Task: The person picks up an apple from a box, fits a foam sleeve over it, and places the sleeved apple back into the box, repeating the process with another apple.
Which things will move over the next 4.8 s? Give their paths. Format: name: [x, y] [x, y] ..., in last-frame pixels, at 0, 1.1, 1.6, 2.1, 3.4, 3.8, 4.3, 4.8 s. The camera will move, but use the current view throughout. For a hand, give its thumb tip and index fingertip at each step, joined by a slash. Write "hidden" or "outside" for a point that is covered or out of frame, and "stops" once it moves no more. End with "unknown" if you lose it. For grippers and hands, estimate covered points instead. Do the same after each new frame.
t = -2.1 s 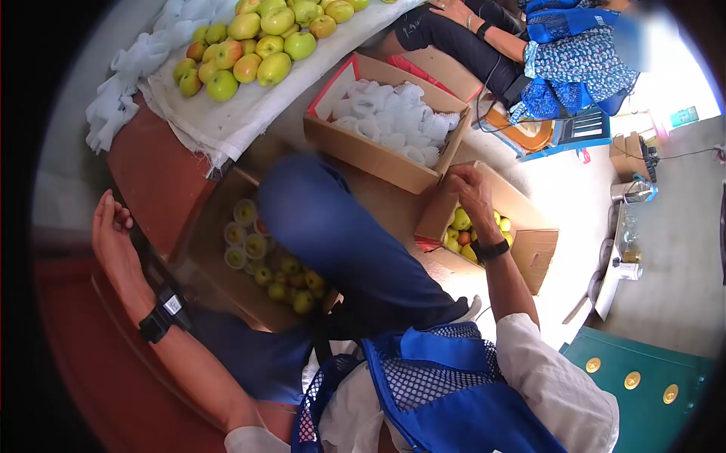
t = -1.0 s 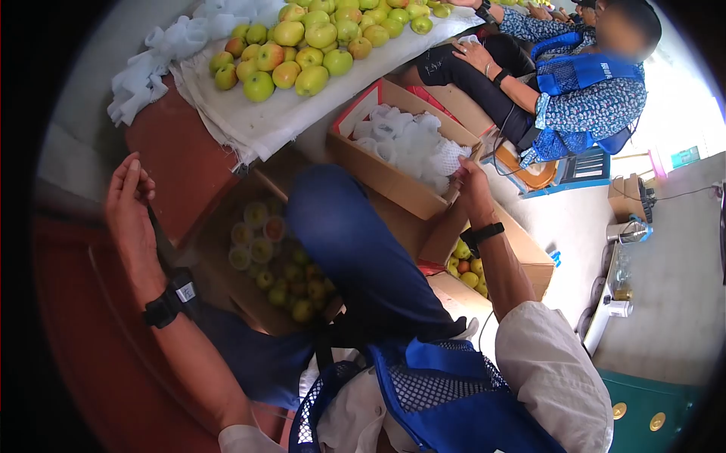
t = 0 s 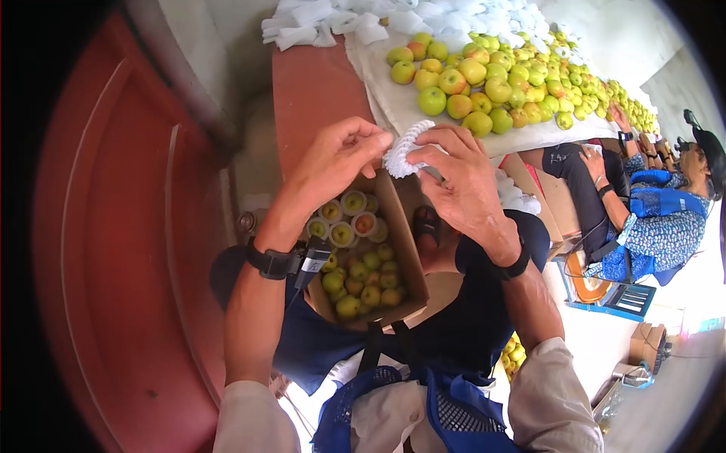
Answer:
white foam net sleeve: [406, 151] [322, 186] [323, 180] [325, 175] [299, 134] [303, 132] [308, 135] [327, 107]
yellow-green apple: hidden hidden hidden hidden [349, 236] [335, 247] [354, 206] [346, 122]
left hand: [388, 138]/[386, 143] [299, 155]/[298, 161] [304, 154]/[301, 158] [300, 142]/[302, 152] [273, 124]/[272, 132] [280, 124]/[277, 124] [291, 131]/[289, 124] [321, 125]/[315, 113]
right hand: [430, 170]/[419, 159] [360, 268]/[355, 262] [374, 262]/[372, 254] [360, 275]/[354, 259] [366, 213]/[324, 231] [350, 234]/[323, 236] [364, 221]/[348, 195] [358, 132]/[345, 115]

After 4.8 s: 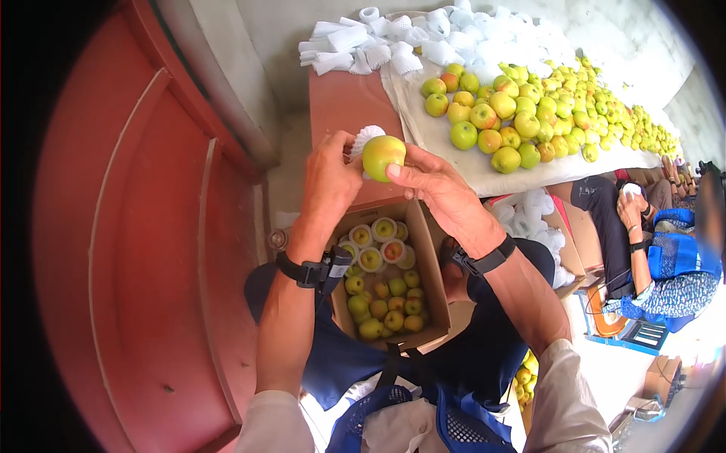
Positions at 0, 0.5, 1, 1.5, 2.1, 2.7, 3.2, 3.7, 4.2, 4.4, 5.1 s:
white foam net sleeve: [365, 139] [367, 135] [387, 148] [394, 132] [402, 130] [412, 132] [411, 139] [411, 145] [408, 131] [410, 130] [411, 139]
yellow-green apple: [383, 157] [392, 130] [404, 137] [407, 141] [409, 143] [414, 148] [410, 152] [411, 157] [405, 141] [407, 140] [397, 133]
left hand: [360, 156]/[354, 144] [370, 149]/[364, 140] [384, 144]/[381, 142] [379, 143]/[375, 138] [407, 152]/[386, 137] [409, 157]/[396, 129] [413, 166]/[401, 131] [412, 167]/[401, 136] [403, 146]/[392, 129] [402, 145]/[394, 130] [379, 128]/[394, 127]
right hand: [394, 170]/[382, 150] [406, 136]/[388, 125] [403, 154]/[402, 124] [408, 163]/[418, 124] [421, 160]/[425, 120] [418, 165]/[423, 123] [415, 171]/[416, 131] [417, 176]/[415, 134] [415, 164]/[425, 123] [416, 166]/[424, 118] [443, 143]/[431, 117]

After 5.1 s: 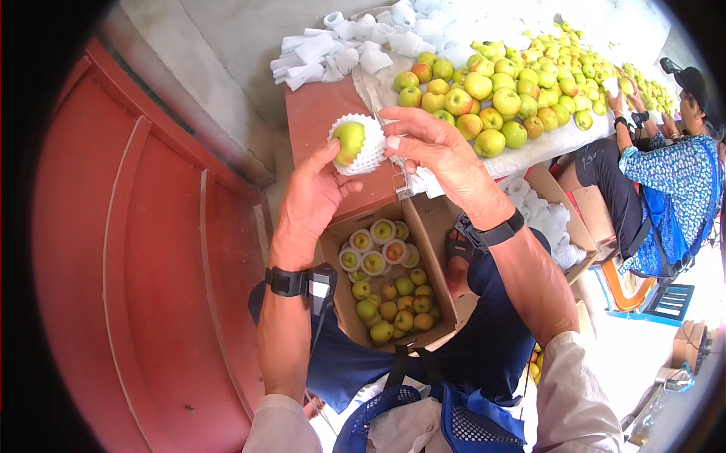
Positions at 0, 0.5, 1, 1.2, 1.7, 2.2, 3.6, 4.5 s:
white foam net sleeve: [364, 146] [371, 155] [375, 178] [370, 196] [366, 238] [351, 235] [354, 238] [355, 240]
yellow-green apple: [349, 143] [361, 149] [375, 174] [378, 190] [369, 231] [352, 235] stops
left hand: [331, 142]/[350, 136] [342, 148]/[354, 143] [369, 168]/[366, 162] [376, 181]/[365, 176] [309, 163]/[311, 164] [245, 180]/[257, 179] [250, 174]/[260, 176] [266, 174]/[274, 174]
right hand: [392, 144]/[381, 119] [395, 150]/[385, 130] [381, 206]/[376, 149] [382, 214]/[368, 172] [369, 248]/[364, 216] [348, 246]/[350, 220] [359, 244]/[361, 224] [393, 297]/[397, 289]

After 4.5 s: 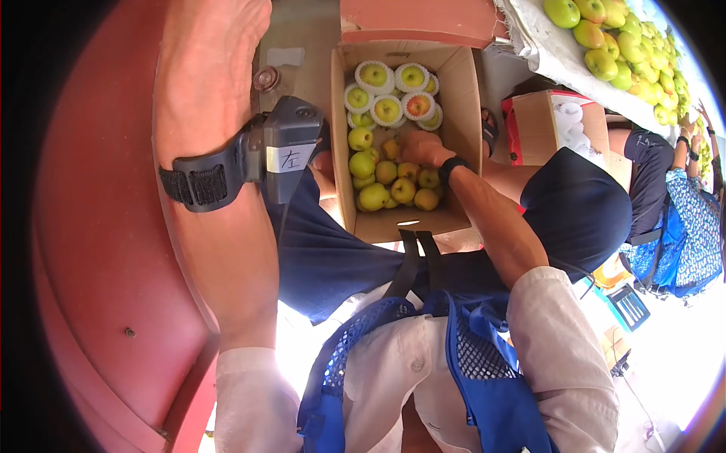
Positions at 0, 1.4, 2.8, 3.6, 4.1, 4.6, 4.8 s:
large green apple: hidden [423, 41] outside outside hidden hidden outside
white foam net sleeve: hidden hidden hidden [615, 170] outside outside outside
right hand: [401, 162]/[405, 153] [460, 71]/[425, 17] [596, 191]/[592, 188] [620, 183]/[615, 174] [565, 16]/outside [515, 3]/outside outside

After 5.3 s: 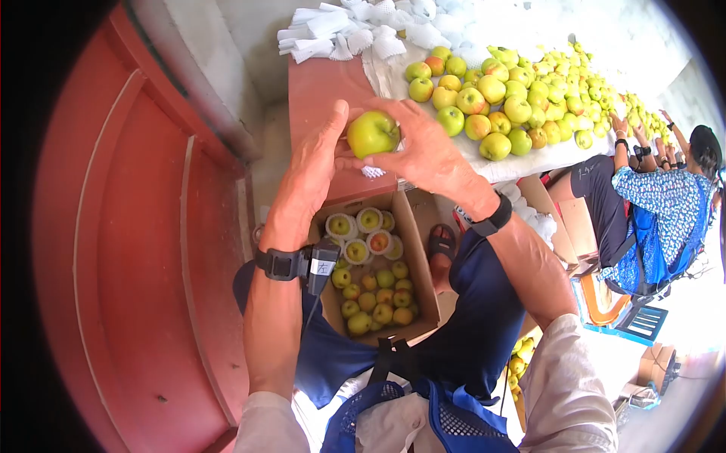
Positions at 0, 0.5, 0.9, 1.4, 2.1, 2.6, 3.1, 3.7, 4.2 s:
large green apple: [373, 134] [408, 124] [416, 127] [417, 132] [376, 156] [379, 158] stops
white foam net sleeve: [373, 170] [378, 152] [378, 151] [367, 126] [357, 127] [360, 131] [370, 119] [387, 121] [385, 127]
left hand: [344, 105]/[370, 119] [362, 139]/[350, 130] [375, 143]/[358, 133] [351, 120]/[355, 122] [339, 117]/[342, 122] [346, 123]/[349, 127] [353, 116]/[350, 115] [359, 122]/[355, 125] [348, 101]/[373, 106]
right hand: [372, 157]/[377, 101] [405, 136]/[410, 119] [411, 135]/[419, 123] [413, 142]/[420, 121] [376, 176]/[381, 139] [381, 178]/[384, 136] [393, 121]/[383, 129] [408, 112]/[395, 109] [415, 110]/[391, 110]

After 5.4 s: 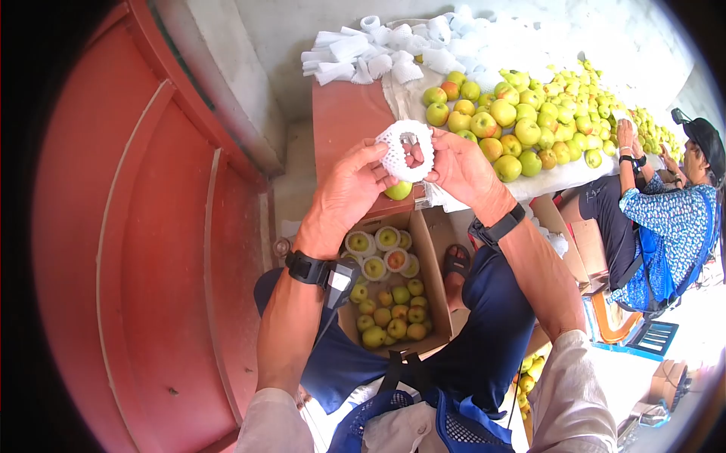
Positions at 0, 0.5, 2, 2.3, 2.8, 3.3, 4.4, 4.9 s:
white foam net sleeve: [406, 151] [410, 149] [389, 146] [379, 151] [387, 161] [405, 149] [400, 173] [396, 174]
left hand: [379, 148]/[392, 140] [377, 140]/[395, 134] [356, 131]/[368, 130] [347, 135]/[355, 135] [360, 136]/[375, 138] [366, 135]/[382, 127] [378, 152]/[387, 143] [373, 155]/[376, 153]
right hand: [435, 139]/[415, 137] [445, 134]/[423, 128] [430, 140]/[428, 141] [419, 150]/[407, 142] [412, 164]/[401, 160] [437, 143]/[419, 130] [420, 149]/[402, 138] [408, 161]/[400, 151]

